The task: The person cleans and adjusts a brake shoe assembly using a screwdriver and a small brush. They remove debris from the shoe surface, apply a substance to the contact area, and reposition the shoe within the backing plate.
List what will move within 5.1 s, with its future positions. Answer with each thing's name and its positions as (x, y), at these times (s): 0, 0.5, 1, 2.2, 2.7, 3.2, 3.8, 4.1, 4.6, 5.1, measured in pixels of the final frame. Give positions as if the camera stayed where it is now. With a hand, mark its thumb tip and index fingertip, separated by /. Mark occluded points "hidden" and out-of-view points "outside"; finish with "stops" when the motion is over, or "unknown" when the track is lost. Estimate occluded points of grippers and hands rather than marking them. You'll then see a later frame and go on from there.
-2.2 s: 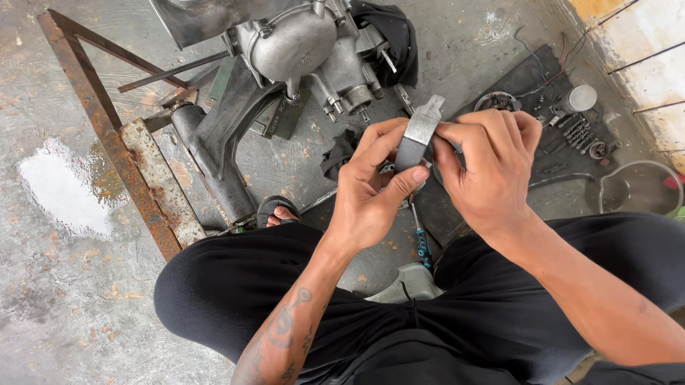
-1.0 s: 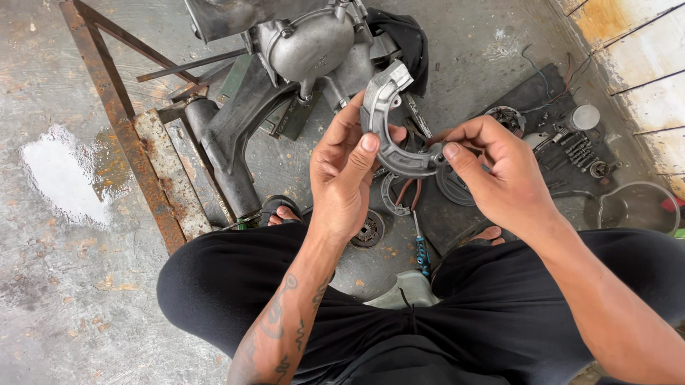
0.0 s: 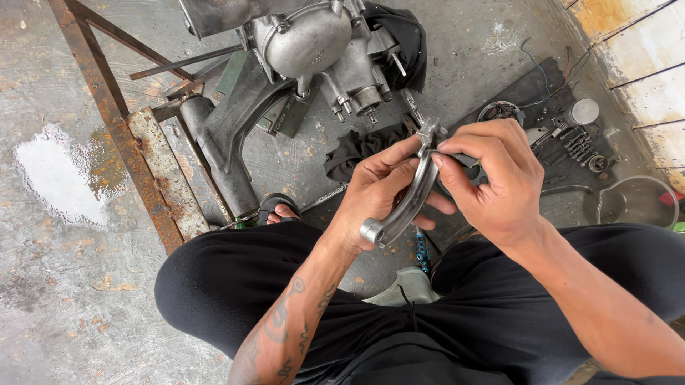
curved metal brake shoe: (412, 195) (411, 193) (412, 170) (417, 155) (369, 145) (365, 134) (390, 156) (394, 157) (395, 147) (415, 141)
small folded piece of sandpaper: (437, 153) (433, 157) (426, 152) hidden (465, 133) (446, 144) (463, 139) (464, 123) (464, 127) (481, 126)
left hand: (420, 164)/(434, 137) (415, 147)/(430, 132) (414, 145)/(418, 118) (407, 157)/(407, 117) (365, 132)/(341, 89) (372, 134)/(331, 86) (377, 139)/(377, 95) (385, 142)/(388, 101) (403, 147)/(389, 106) (408, 167)/(412, 124)
right hand: (437, 146)/(441, 144) (435, 150)/(435, 150) (428, 152)/(425, 144) (428, 151)/(432, 144) (465, 140)/(467, 130) (449, 149)/(454, 140) (451, 140)/(457, 138) (465, 128)/(455, 114) (463, 127)/(467, 121) (492, 118)/(474, 108)

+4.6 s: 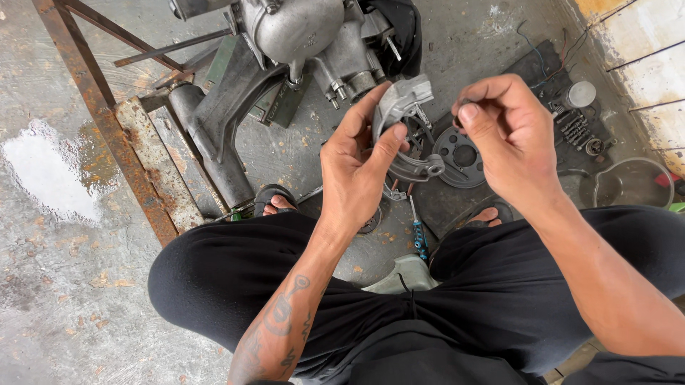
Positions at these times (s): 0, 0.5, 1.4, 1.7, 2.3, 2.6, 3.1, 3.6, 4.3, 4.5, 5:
curved metal brake shoe: (394, 128) (414, 121) (417, 133) (407, 126) (413, 126) (415, 129) (411, 130) (413, 129) (409, 145) stops
small folded piece of sandpaper: (463, 107) (482, 104) (434, 126) (429, 127) (430, 124) (432, 124) (431, 126) (433, 123) (431, 134) stops
left hand: (402, 128)/(387, 86) (408, 147)/(411, 104) (430, 145)/(415, 114) (420, 137)/(404, 113) (425, 144)/(412, 107) (428, 145)/(419, 108) (423, 147)/(414, 110) (423, 146)/(420, 103) (426, 155)/(426, 130) (427, 161)/(428, 133) (426, 158)/(416, 137)
right hand: (463, 107)/(466, 101) (493, 96)/(475, 86) (446, 128)/(448, 120) (434, 143)/(437, 119) (442, 128)/(439, 118) (444, 128)/(441, 121) (444, 129)/(440, 122) (441, 130)/(440, 122) (441, 141)/(424, 122) (437, 142)/(428, 130) (436, 140)/(426, 128)

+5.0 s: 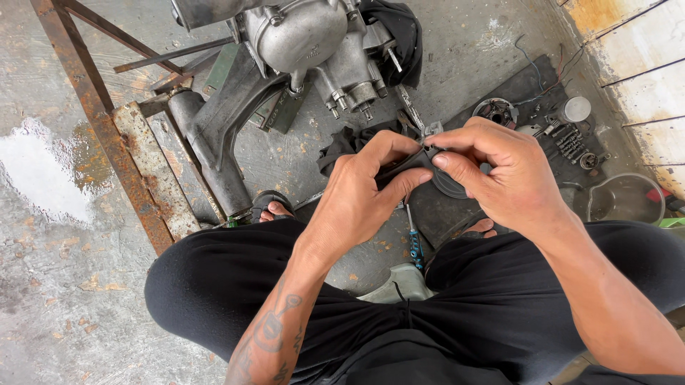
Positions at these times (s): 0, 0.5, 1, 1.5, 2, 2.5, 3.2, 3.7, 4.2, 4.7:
curved metal brake shoe: (409, 160) (412, 171) (407, 140) (419, 147) (387, 125) (384, 118) (372, 125) (374, 126) (371, 122) (394, 128)
small folded piece of sandpaper: (431, 151) (439, 150) (464, 139) (449, 144) (428, 148) (429, 149) (418, 151) (419, 150) (418, 152) (436, 148)
left hand: (428, 176)/(418, 155) (442, 182)/(431, 162) (403, 158)/(404, 134) (412, 164)/(420, 144) (425, 162)/(417, 147) (418, 152)/(412, 153) (396, 146)/(397, 159) (406, 152)/(403, 164) (398, 142)/(404, 147) (423, 168)/(428, 144)
right hand: (438, 157)/(428, 145) (446, 153)/(437, 143) (465, 144)/(471, 127) (451, 147)/(454, 139) (443, 150)/(433, 140) (433, 158)/(435, 144) (436, 157)/(430, 159) (433, 164)/(431, 159) (440, 158)/(438, 161) (453, 142)/(461, 138)

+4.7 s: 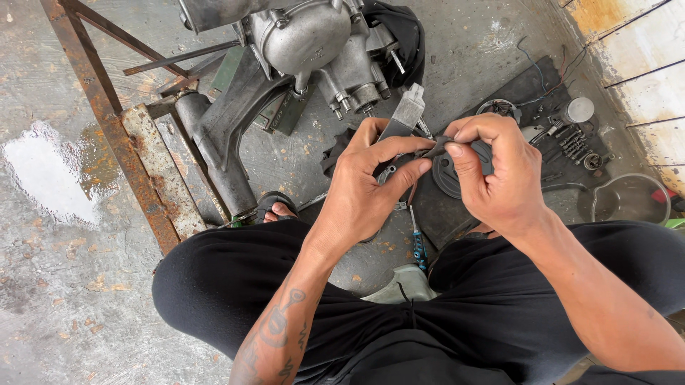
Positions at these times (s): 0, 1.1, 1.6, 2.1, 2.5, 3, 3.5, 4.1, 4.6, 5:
curved metal brake shoe: (397, 126) (389, 125) (388, 125) (396, 126) (389, 124) (390, 125) (389, 125) (393, 124) (394, 121) (406, 137)
small folded piece of sandpaper: (439, 147) (429, 147) (425, 163) (428, 162) (427, 160) (426, 159) (426, 154) (429, 154) (427, 156) (440, 141)
left hand: (426, 165)/(431, 142) (418, 145)/(414, 165) (420, 155)/(421, 149) (414, 150)/(424, 145) (416, 151)/(418, 145) (415, 149)/(416, 149) (415, 151)/(418, 146) (419, 155)/(425, 146) (417, 148)/(417, 146) (405, 159)/(423, 115)
right hand: (456, 140)/(464, 137) (429, 154)/(433, 142) (432, 156)/(436, 154) (438, 156)/(428, 152) (435, 156)/(433, 148) (445, 154)/(434, 156) (436, 151)/(431, 149) (436, 156)/(436, 146) (432, 156)/(431, 153) (448, 141)/(445, 132)

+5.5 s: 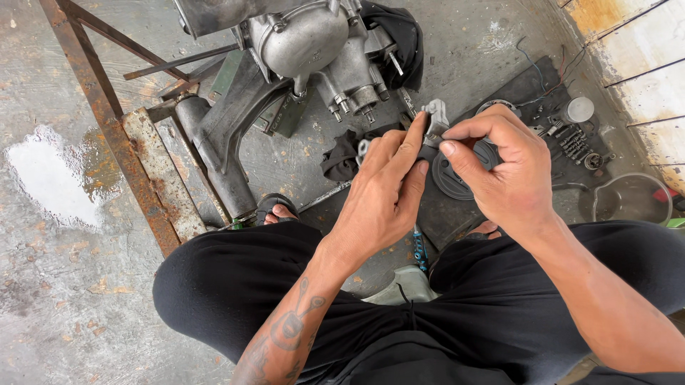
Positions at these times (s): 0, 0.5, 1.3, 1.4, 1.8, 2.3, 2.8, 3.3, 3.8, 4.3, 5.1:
curved metal brake shoe: (426, 144) (423, 138) (435, 144) (435, 144) (437, 151) (432, 154) (414, 142) (439, 150) (426, 155) (429, 145) (431, 148)
small folded piece of sandpaper: (435, 140) (435, 139) (507, 133) (507, 133) (462, 147) (439, 149) (439, 144) (509, 147) (480, 156) (463, 143) (465, 132)
left hand: (419, 164)/(421, 111) (423, 161)/(421, 114) (422, 164)/(440, 134) (423, 165)/(441, 132) (435, 171)/(435, 123) (437, 173)/(440, 129) (411, 158)/(413, 116) (430, 178)/(441, 143) (419, 161)/(431, 139) (422, 163)/(418, 138) (426, 155)/(434, 139)
right hand: (445, 139)/(447, 129) (445, 138)/(446, 133) (512, 132)/(520, 129) (511, 134)/(519, 131) (474, 144)/(478, 145) (453, 147)/(454, 146) (454, 142)/(453, 142) (516, 146)/(523, 141) (488, 156)/(492, 150) (468, 145)/(471, 126) (468, 136)/(472, 123)

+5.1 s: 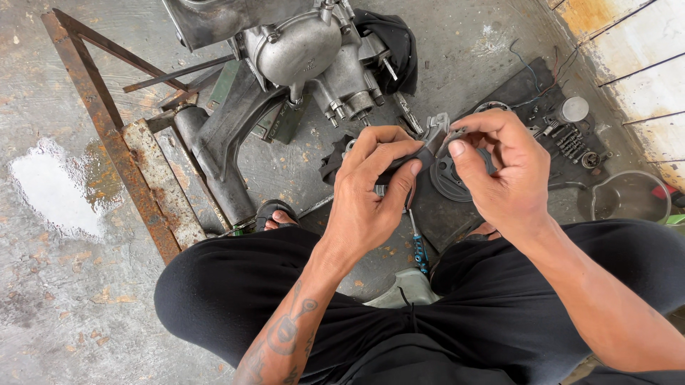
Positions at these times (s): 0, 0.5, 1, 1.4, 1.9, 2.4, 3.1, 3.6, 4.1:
curved metal brake shoe: (420, 153) (414, 154) (412, 155) (413, 157) (412, 156) (407, 148) (435, 166) (436, 167) (428, 161)
small folded piece of sandpaper: (454, 136) (433, 141) (424, 148) (425, 146) (425, 145) (422, 154) (489, 162) (489, 151) (476, 139)
left hand: (415, 159)/(422, 143) (411, 159)/(416, 141) (410, 157)/(416, 144) (413, 160)/(417, 149) (412, 159)/(419, 148) (397, 149)/(405, 138) (410, 172)/(425, 160) (417, 172)/(428, 163) (411, 171)/(420, 155)
right hand: (457, 139)/(460, 127) (437, 148)/(441, 128) (431, 152)/(433, 145) (436, 145)/(439, 140) (434, 145)/(439, 140) (430, 156)/(428, 151) (484, 162)/(490, 153) (487, 151)/(497, 143) (470, 140)/(479, 138)

